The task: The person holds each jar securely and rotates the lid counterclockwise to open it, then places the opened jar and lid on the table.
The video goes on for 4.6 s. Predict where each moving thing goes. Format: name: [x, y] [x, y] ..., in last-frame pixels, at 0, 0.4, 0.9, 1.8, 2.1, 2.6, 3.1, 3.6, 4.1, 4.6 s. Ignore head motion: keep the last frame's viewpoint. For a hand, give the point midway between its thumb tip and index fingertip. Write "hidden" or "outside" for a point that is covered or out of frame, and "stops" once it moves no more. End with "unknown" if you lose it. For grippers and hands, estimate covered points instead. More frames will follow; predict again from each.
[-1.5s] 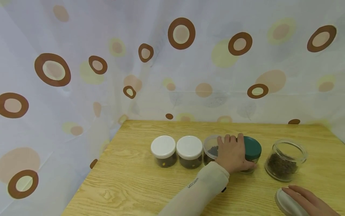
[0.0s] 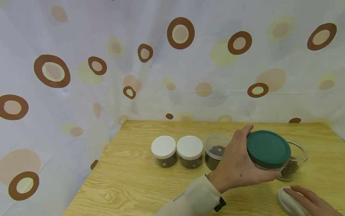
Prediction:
small glass jar of dark beans: [264, 167] [249, 167] [234, 175] [223, 185] [224, 188] [222, 189] [220, 189] [219, 187] stops
green jar lid: [268, 148] [252, 148] [238, 158] [230, 177] [231, 180] [234, 183] [233, 183] [238, 183] [234, 181] [234, 182]
left hand: [266, 145] [255, 149] [243, 157] [231, 174] [233, 178] [234, 179] [233, 179] [230, 180] [227, 179] [227, 181]
right hand: [283, 201] [281, 200] [274, 196] [256, 182] [247, 178] [230, 177] [228, 176] [232, 177] stops

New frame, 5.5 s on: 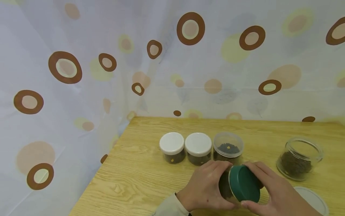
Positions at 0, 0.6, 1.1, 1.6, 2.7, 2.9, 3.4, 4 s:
right hand: [241, 179] [243, 172] [242, 174] [243, 176] [239, 180] [243, 173] [241, 175] [239, 183]

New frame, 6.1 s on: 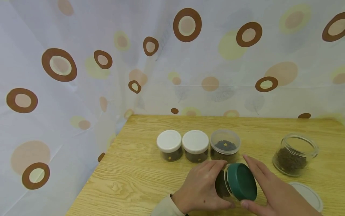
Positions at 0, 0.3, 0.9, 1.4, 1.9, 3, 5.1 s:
small glass jar of dark beans: [223, 183] [223, 183] [224, 187] [228, 187] [239, 175] [269, 158] [263, 151]
green jar lid: [243, 182] [241, 182] [244, 187] [249, 188] [277, 189] [302, 202] [302, 209]
left hand: [233, 180] [233, 179] [233, 182] [237, 182] [240, 174] [271, 152] [263, 146]
right hand: [242, 173] [245, 168] [238, 182] [243, 182] [269, 184] [295, 191] [294, 199]

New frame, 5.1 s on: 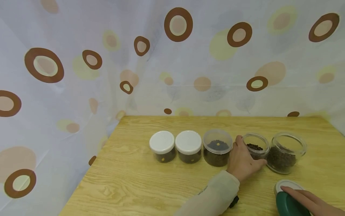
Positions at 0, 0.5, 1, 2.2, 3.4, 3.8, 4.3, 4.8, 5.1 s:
green jar lid: [292, 205] [294, 205] [294, 207] [266, 187] [257, 184] stops
left hand: [255, 144] [252, 147] [253, 163] [209, 189] [207, 195] [207, 195] [208, 196] [208, 196] [209, 191]
right hand: [285, 196] [286, 197] [287, 198] [258, 182] [251, 179] [250, 181] [250, 182] [254, 183] [256, 183]

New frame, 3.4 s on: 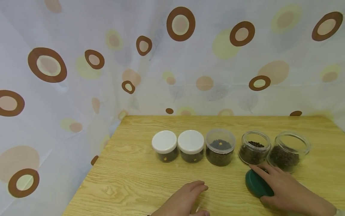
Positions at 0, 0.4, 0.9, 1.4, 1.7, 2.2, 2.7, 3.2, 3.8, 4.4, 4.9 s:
plastic jar with translucent lid: [220, 147] [220, 147] [220, 147] [220, 147] [220, 147] [220, 147] [220, 147] [220, 147] [222, 147] [223, 147] [226, 144]
left hand: [210, 194] [210, 195] [211, 195] [212, 195] [212, 191] [213, 181] [214, 161] [223, 144] [225, 141] [226, 141] [230, 140]
right hand: [254, 179] [253, 180] [253, 181] [257, 183] [259, 183] [258, 181] [258, 185] [259, 187] [262, 189] stops

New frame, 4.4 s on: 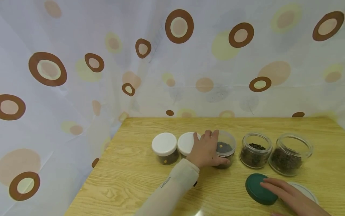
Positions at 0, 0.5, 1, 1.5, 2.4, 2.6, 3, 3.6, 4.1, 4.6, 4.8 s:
plastic jar with translucent lid: [223, 149] [226, 147] [224, 147] [218, 160] [215, 181] [217, 182] [224, 185] [228, 187] stops
left hand: [226, 143] [230, 142] [228, 144] [223, 159] [215, 175] [218, 177] [225, 181] [227, 183] [225, 184] stops
right hand: [263, 192] [264, 191] [265, 187] [264, 186] [247, 184] [241, 181] [229, 181] [228, 182] [233, 181] [232, 177] [231, 178]

